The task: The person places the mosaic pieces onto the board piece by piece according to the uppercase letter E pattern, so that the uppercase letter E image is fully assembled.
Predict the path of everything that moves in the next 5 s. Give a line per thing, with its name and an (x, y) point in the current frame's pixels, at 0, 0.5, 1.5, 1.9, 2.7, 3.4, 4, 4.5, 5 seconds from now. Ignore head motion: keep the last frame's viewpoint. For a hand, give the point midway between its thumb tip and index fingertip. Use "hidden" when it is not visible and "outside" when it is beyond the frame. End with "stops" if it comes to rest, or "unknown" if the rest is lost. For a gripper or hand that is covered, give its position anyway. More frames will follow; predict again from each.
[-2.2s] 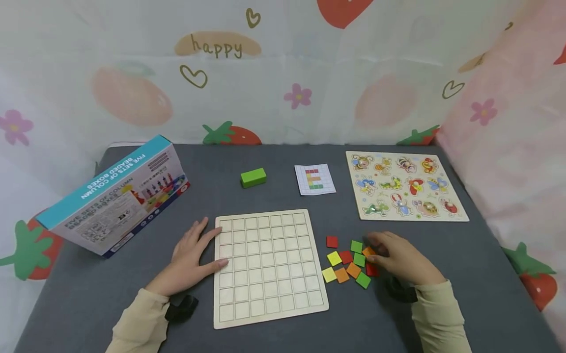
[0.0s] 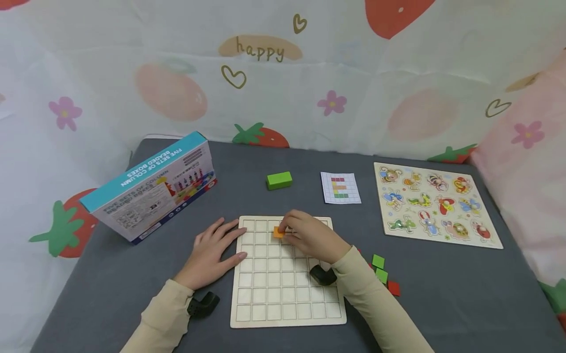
green square tile: (378, 261) (378, 261) (378, 261) (378, 261) (378, 261) (378, 258) (374, 251) (342, 238) (299, 233)
right hand: (279, 232) (273, 236) (275, 235) (336, 229) (368, 261) (366, 255) (367, 250) (337, 240) (299, 232)

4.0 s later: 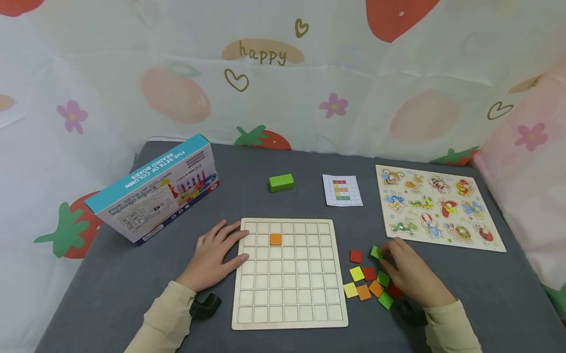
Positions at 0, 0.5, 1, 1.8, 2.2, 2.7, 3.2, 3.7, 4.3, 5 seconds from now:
green square tile: (376, 253) (343, 241) (301, 235) (288, 239) stops
green square tile: (383, 278) (383, 278) (383, 278) (383, 278) (383, 278) (383, 278) (383, 278) (383, 277) (382, 271) (345, 251)
right hand: (368, 253) (339, 242) (300, 234) (286, 237) (287, 237) (306, 234) (361, 251) (374, 276) (370, 271) (340, 250)

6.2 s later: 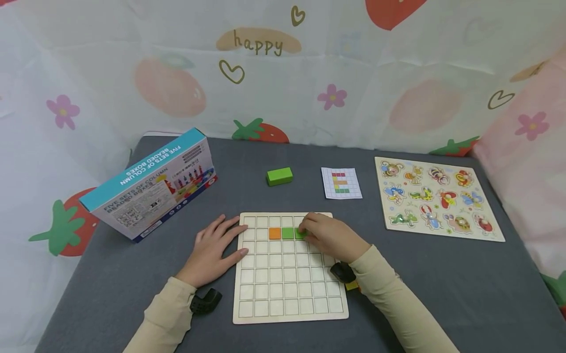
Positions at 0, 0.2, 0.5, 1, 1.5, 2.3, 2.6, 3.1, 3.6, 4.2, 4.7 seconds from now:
red square tile: (396, 283) (396, 283) (396, 283) (396, 283) (396, 283) (396, 282) (396, 275) (392, 271) (358, 256) (308, 249) (289, 246)
right hand: (297, 232) (297, 231) (297, 231) (302, 232) (363, 254) (379, 277) (382, 269) (382, 269) (351, 258) (306, 251) (288, 247)

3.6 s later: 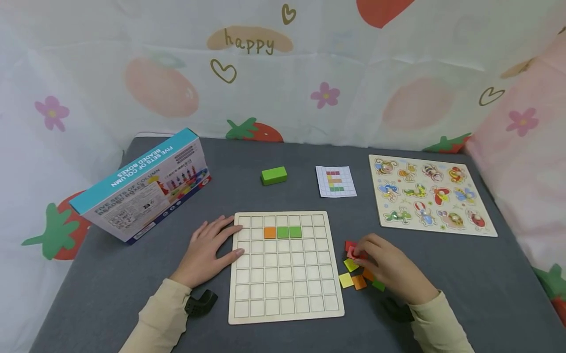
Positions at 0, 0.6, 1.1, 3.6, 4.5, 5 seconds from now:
red square tile: (353, 254) (302, 247) (283, 246) (270, 246) stops
green square tile: (378, 285) hidden hidden hidden (381, 275) (381, 273)
right hand: (346, 256) (301, 250) (283, 246) (330, 252) (364, 271) (371, 270)

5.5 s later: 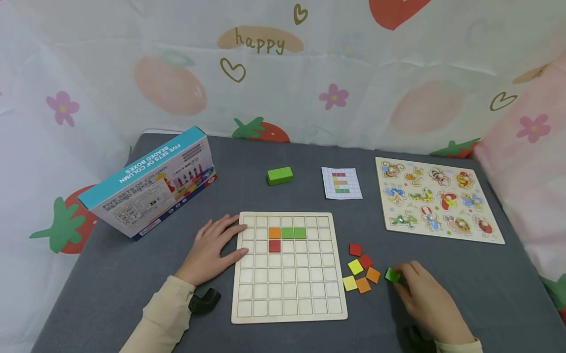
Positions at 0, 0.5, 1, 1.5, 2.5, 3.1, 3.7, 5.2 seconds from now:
green square tile: (393, 276) (357, 255) (304, 253) (276, 261) stops
red square tile: (355, 250) (355, 250) (355, 250) (355, 250) (355, 250) (354, 247) (353, 245) (309, 253)
right hand: (380, 273) (351, 255) (302, 253) (277, 256) (274, 255) (324, 239) (341, 243) (306, 253)

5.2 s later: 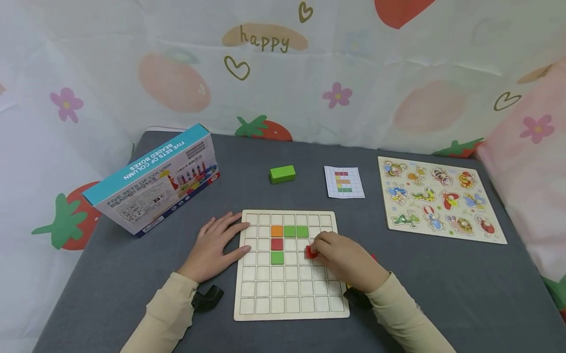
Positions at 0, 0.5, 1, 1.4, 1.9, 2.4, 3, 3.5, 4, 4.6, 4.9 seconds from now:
red square tile: (311, 252) (296, 258) (290, 258) stops
red square tile: (373, 258) (373, 258) (373, 258) (373, 258) (373, 258) (373, 258) (373, 259) (373, 253) (348, 248) (318, 256) (311, 258)
right hand: (308, 251) (294, 256) (288, 256) (290, 255) (323, 251) (353, 258) (364, 256) (363, 254) (344, 251) (316, 257) (308, 257)

